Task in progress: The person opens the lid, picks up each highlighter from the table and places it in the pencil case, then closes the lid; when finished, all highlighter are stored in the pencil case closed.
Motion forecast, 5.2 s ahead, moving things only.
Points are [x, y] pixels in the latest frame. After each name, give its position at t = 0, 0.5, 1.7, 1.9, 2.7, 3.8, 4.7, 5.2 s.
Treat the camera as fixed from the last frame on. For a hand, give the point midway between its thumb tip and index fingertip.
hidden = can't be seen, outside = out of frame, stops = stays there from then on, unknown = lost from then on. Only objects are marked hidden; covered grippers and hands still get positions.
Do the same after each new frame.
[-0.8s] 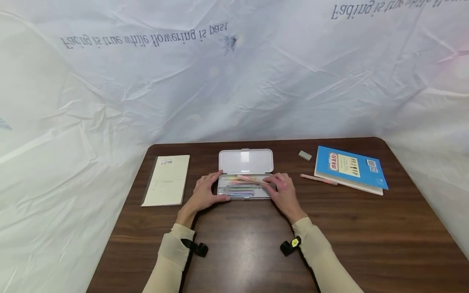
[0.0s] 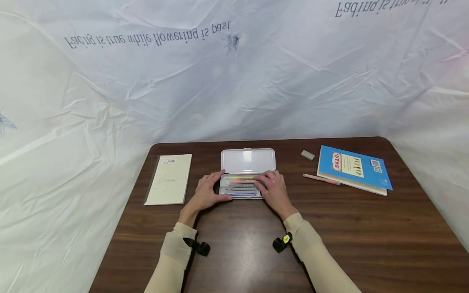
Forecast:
peach-orange highlighter: [322, 179] [322, 179] [325, 180] [324, 179] [321, 177] [266, 177] [254, 177] [253, 179]
right hand: [255, 183] [256, 182] [334, 184] [335, 185] [330, 182] [271, 179] [260, 179] [264, 174]

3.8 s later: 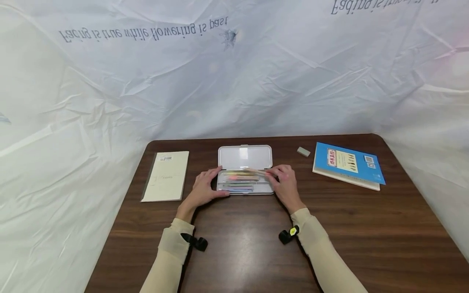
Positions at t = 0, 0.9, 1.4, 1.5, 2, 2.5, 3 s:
peach-orange highlighter: [263, 173] [251, 173] stops
right hand: [268, 175] [258, 175] [261, 170] [265, 166] [269, 155] [271, 153] [278, 158]

